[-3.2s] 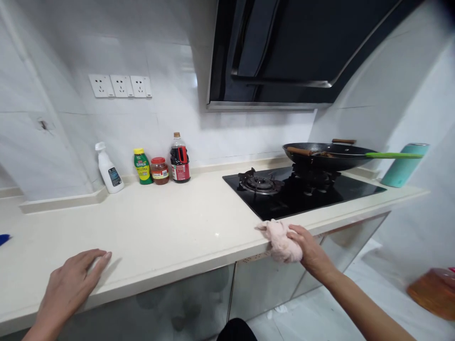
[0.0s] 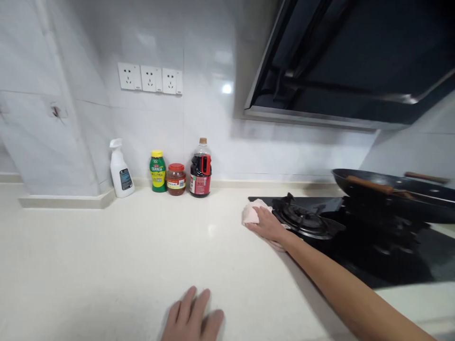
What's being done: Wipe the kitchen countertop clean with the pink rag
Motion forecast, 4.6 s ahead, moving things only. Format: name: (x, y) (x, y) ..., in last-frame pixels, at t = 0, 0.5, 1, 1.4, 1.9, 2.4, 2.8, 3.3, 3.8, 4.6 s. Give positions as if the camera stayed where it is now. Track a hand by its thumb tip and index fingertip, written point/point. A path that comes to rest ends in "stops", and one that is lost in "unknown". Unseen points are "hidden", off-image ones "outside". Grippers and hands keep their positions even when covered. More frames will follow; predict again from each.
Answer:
pink rag: (255, 214) (197, 209) (210, 211) (243, 237) (215, 317) (269, 248) (216, 212) (102, 231) outside (50, 288)
right hand: (247, 225)/(254, 209) (196, 226)/(196, 207) (213, 221)/(211, 210) (249, 256)/(243, 240) outside/(221, 314) (275, 263)/(274, 244) (212, 218)/(217, 206) (97, 248)/(99, 228) outside (48, 311)/(51, 284)

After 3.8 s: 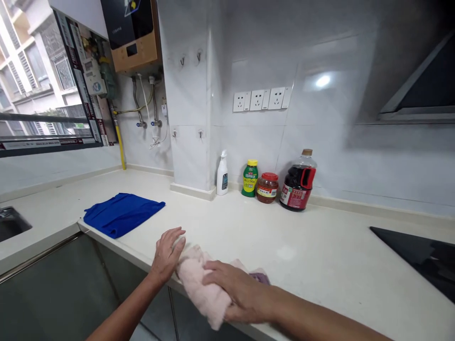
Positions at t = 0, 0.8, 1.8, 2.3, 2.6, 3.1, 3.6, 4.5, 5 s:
pink rag: (204, 284) (200, 239) (156, 270) outside outside (275, 328) outside outside outside
left hand: (183, 239)/(186, 234) (182, 239)/(186, 237) (121, 318)/(138, 300) (193, 286)/(196, 273) (232, 270)/(230, 262) (236, 267)/(231, 257) (237, 269)/(231, 255) (241, 274)/(239, 264) unknown
right hand: (218, 324)/(202, 285) (203, 251)/(199, 236) (156, 282)/(148, 276) outside outside outside/(278, 340) outside outside unknown

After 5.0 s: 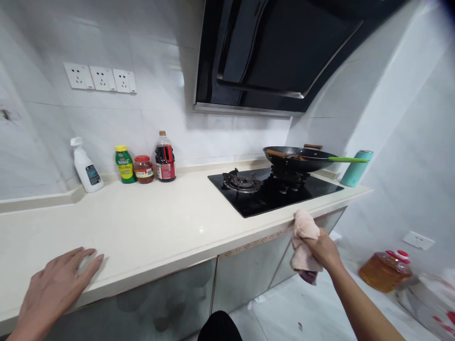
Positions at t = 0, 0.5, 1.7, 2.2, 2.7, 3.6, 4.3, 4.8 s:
pink rag: (251, 220) (244, 207) (165, 269) (281, 226) (248, 214) (224, 216) (195, 193) (207, 193)

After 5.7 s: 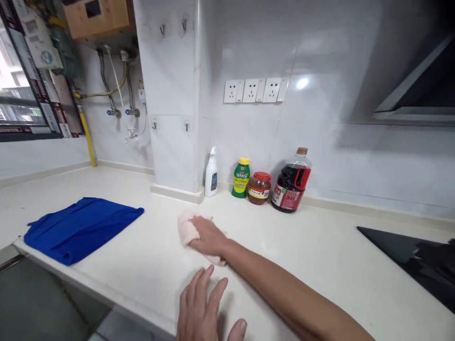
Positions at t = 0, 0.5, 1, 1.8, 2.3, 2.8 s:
pink rag: (191, 228) (240, 242) (405, 297) (191, 286) (340, 322) outside
left hand: (231, 314)/(223, 283) (210, 302)/(212, 287) (214, 298)/(213, 281) (176, 299)/(182, 279) outside/(253, 333) outside
right hand: (190, 244)/(189, 222) (249, 255)/(242, 240) (408, 311)/(408, 298) (177, 331)/(183, 279) outside/(342, 319) outside

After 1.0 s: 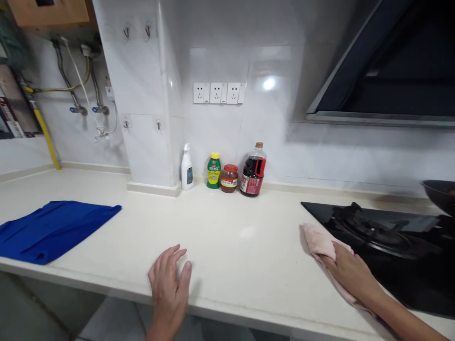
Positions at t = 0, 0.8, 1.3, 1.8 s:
pink rag: (321, 245) (168, 262) (276, 266) (411, 317)
left hand: (185, 265)/(186, 254) (154, 269)/(159, 257) (218, 302)/(215, 283) outside/(259, 339)
right hand: (321, 253)/(324, 246) (157, 296)/(161, 259) (293, 285)/(278, 264) outside/(442, 331)

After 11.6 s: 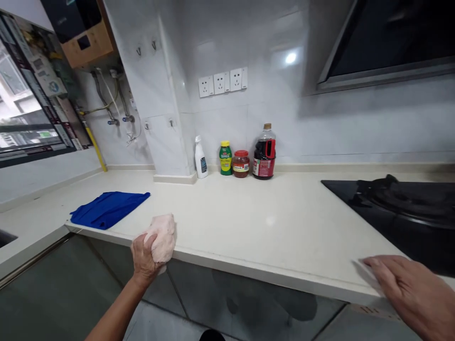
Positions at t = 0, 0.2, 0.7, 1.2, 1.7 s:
pink rag: (162, 238) (184, 243) (307, 267) (297, 271) (253, 249)
left hand: (165, 252)/(156, 237) (191, 259)/(179, 242) (339, 309)/(325, 270) (276, 285)/(281, 257) (201, 225)/(197, 220)
right hand: (371, 265)/(364, 267) (374, 264)/(365, 267) (397, 267)/(378, 261) (300, 291)/(303, 263) (236, 278)/(237, 246)

